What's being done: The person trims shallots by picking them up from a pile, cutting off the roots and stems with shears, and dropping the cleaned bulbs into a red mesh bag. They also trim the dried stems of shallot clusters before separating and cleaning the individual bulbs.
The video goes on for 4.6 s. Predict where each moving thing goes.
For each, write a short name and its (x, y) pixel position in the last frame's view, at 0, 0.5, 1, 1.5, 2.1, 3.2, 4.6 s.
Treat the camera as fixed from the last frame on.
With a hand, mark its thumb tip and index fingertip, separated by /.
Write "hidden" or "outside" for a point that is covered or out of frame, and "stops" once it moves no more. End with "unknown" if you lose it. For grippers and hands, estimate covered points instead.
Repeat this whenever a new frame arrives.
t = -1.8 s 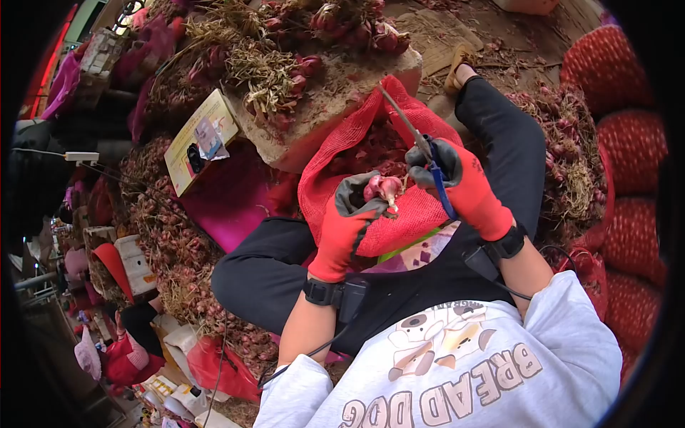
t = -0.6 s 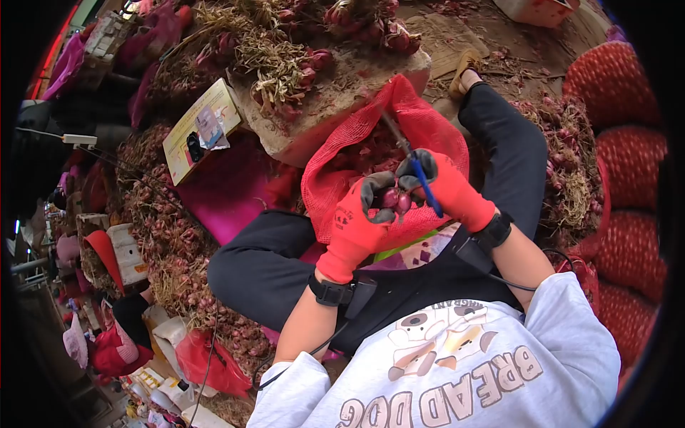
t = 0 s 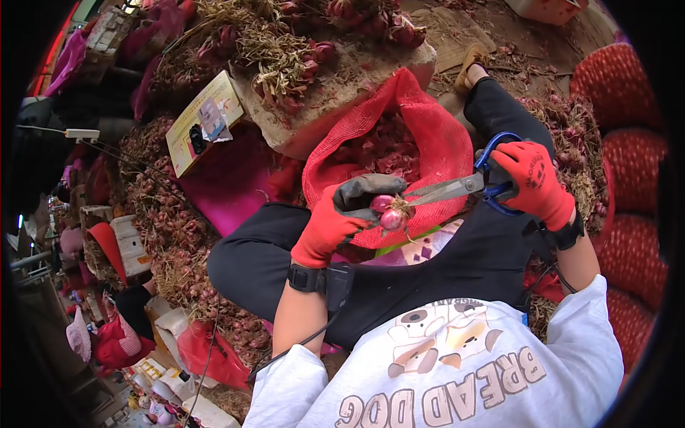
blue-handled scissors: (469, 184) (466, 197) (469, 200) (464, 206) (465, 206) (455, 214) (384, 180)
small cluster of red shallot bulbs: (390, 212) (393, 228) (398, 243) (400, 255) (402, 258) (399, 263) hidden
left hand: (371, 227)/(394, 184) (382, 242)/(406, 207) (380, 249)/(410, 228) (384, 260)/(414, 241) (384, 260)/(414, 244) (383, 262)/(412, 250) (401, 210)/(397, 191)
right hand: (489, 183)/(494, 159) (495, 201)/(485, 170) (509, 207)/(483, 166) (500, 199)/(474, 176) (502, 202)/(474, 173) (486, 202)/(463, 180) (399, 196)/(395, 174)

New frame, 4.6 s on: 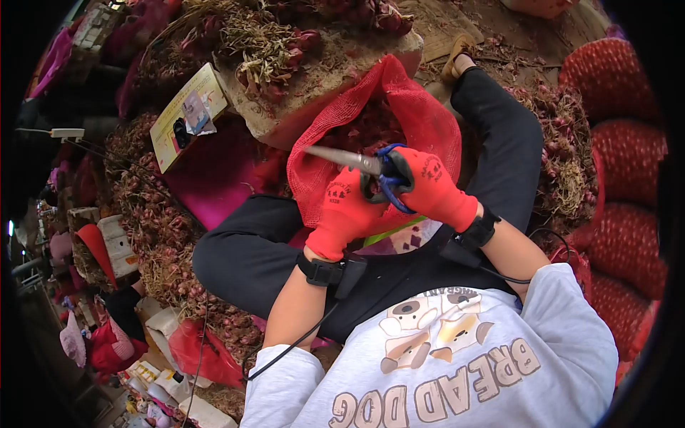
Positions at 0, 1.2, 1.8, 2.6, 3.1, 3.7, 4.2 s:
blue-handled scissors: (371, 166) (393, 147) (419, 132) (407, 131) (426, 119) (385, 130) (411, 124)
small cluster of red shallot bulbs: hidden (388, 186) (394, 181) (382, 172) (368, 169) (374, 159) (374, 164)
left hand: (389, 196)/(385, 177) (386, 183)/(396, 182) (388, 168)/(399, 172) (390, 181)/(395, 171) (338, 148)/(381, 157) (380, 165)/(380, 145) (359, 163)/(374, 148)
right hand: (388, 181)/(382, 159) (399, 176)/(391, 157) (407, 163)/(404, 151) (397, 166)/(395, 152) (418, 137)/(418, 129) (384, 157)/(387, 138) (406, 147)/(405, 138)

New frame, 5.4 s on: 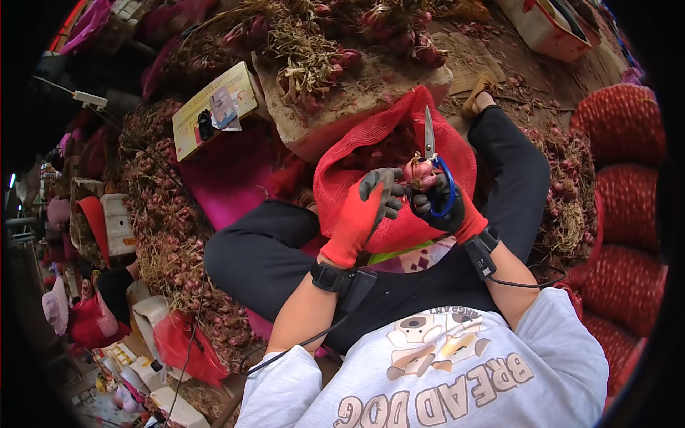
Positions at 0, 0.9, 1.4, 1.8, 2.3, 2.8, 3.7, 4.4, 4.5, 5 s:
blue-handled scissors: (431, 153) (437, 160) (457, 143) (425, 161) (404, 189) (443, 170) (440, 186) (440, 195) (439, 195) (423, 155)
small cluster of red shallot bulbs: (420, 172) (399, 180) (383, 187) (398, 178) (405, 170) (387, 166) (393, 177) (386, 202) (386, 203) (402, 183)
left hand: (387, 176)/(397, 172) (392, 176)/(404, 175) (373, 168)/(387, 162) (403, 184)/(405, 173) (402, 189)/(395, 162) (377, 168)/(386, 148) (395, 179)/(394, 162) (390, 184)/(401, 181) (387, 186)/(399, 184) (396, 181)/(399, 169)
right hand: (429, 178)/(426, 176) (418, 181)/(416, 168) (450, 164)/(431, 155) (413, 183)/(412, 168) (416, 201)/(419, 184) (434, 204)/(440, 183) (437, 210)/(451, 189) (441, 217)/(454, 190) (443, 215)/(455, 193) (415, 182)/(416, 178)

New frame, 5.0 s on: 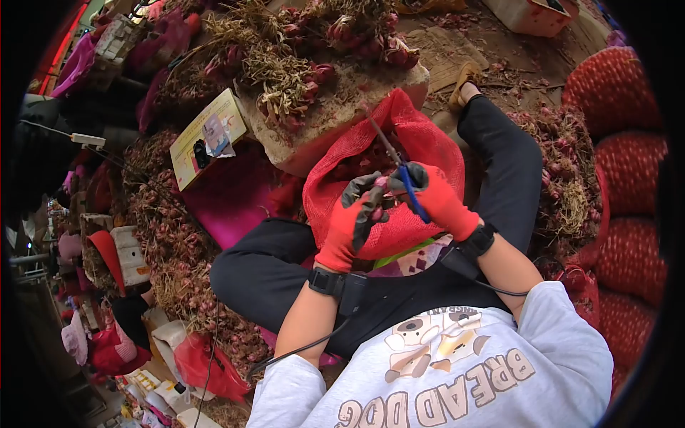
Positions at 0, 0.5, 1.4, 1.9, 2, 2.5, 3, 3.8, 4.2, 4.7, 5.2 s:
blue-handled scissors: (397, 160) (424, 156) (365, 201) (380, 182) (396, 167) (389, 168) (404, 167) (412, 190) (384, 191) (400, 194) (403, 215)
small cluster of red shallot bulbs: (381, 190) (358, 187) (304, 238) (359, 213) (359, 210) (364, 204) (364, 205) (363, 205) (373, 220) (353, 208) (355, 210)
left hand: (376, 190)/(378, 177) (358, 202)/(346, 174) (270, 236)/(294, 208) (369, 224)/(356, 189) (368, 219)/(354, 188) (367, 217)/(361, 196) (359, 206)/(363, 191) (359, 207)/(361, 196) (365, 212)/(377, 215) (344, 210)/(348, 190) (355, 216)/(356, 190)
right hand: (393, 189)/(395, 183) (412, 168)/(410, 165) (355, 233)/(348, 202) (374, 202)/(374, 188) (380, 189)/(381, 178) (380, 203)/(377, 196) (386, 188)/(387, 180) (403, 219)/(407, 199) (375, 214)/(371, 204) (400, 222)/(411, 197) (409, 236)/(423, 206)

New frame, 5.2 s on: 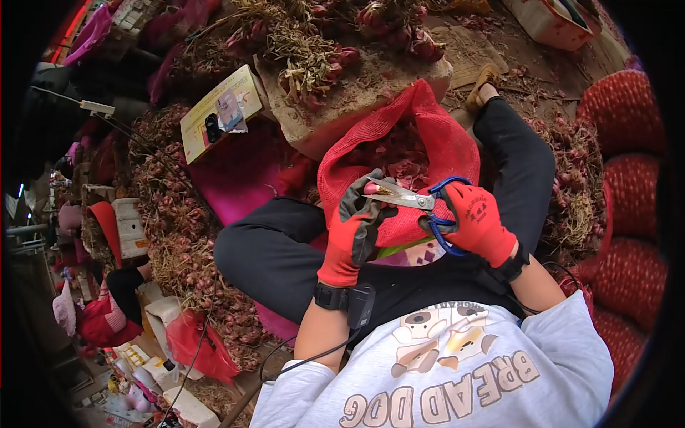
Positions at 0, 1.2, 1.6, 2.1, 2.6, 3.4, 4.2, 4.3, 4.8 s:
blue-handled scissors: (422, 202) (437, 163) (419, 161) (415, 173) (424, 171) (421, 170) (420, 164) (423, 164) (430, 152)
small cluster of red shallot bulbs: (375, 192) (397, 183) (402, 197) (399, 199) (405, 205) (396, 194) (405, 192) stops
left hand: (375, 198)/(377, 173) (394, 201)/(392, 182) (396, 211)/(394, 193) (400, 214)/(395, 198) (394, 209)/(400, 201) (395, 209)/(393, 189) (403, 210)/(398, 193) (403, 209)/(399, 195) (395, 195)/(393, 177)
right hand: (426, 223)/(442, 195) (407, 188)/(408, 176) (406, 187)/(404, 183) (406, 198)/(410, 185) (410, 200)/(410, 187) (403, 188)/(407, 183) (408, 180)/(406, 180) (410, 177)/(409, 180) (418, 162)/(415, 171)

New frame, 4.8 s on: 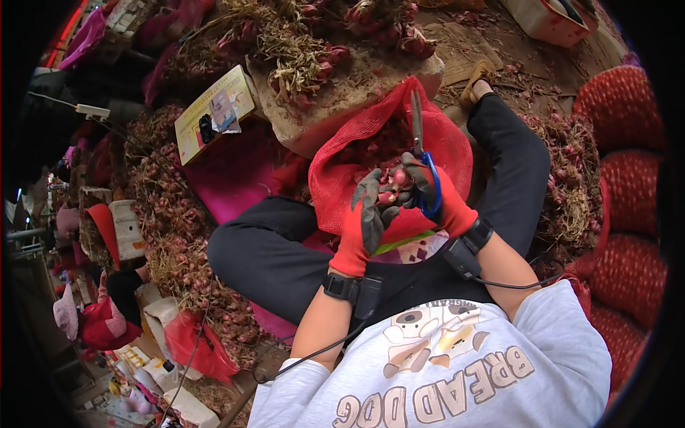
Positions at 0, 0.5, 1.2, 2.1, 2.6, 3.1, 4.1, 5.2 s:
blue-handled scissors: (420, 150) (404, 181) (422, 189) (433, 185) (409, 178) (429, 161) (403, 156) (333, 123)
small cluster of red shallot bulbs: (394, 187) (380, 183) (369, 195) (372, 191) (379, 197) hidden hidden hidden
left hand: (384, 193)/(383, 175) (387, 200)/(383, 178) (383, 205)/(373, 171) (375, 194)/(378, 171) (353, 187)/(379, 188) (238, 314)/(233, 303) (295, 105)/(282, 94) (292, 126)/(277, 109)
right hand: (407, 160)/(404, 169) (390, 191)/(395, 174) (423, 211)/(431, 182) (431, 211)/(437, 205) (405, 203)/(408, 190) (425, 185)/(426, 185) (412, 181)/(420, 160) (337, 128)/(347, 145)

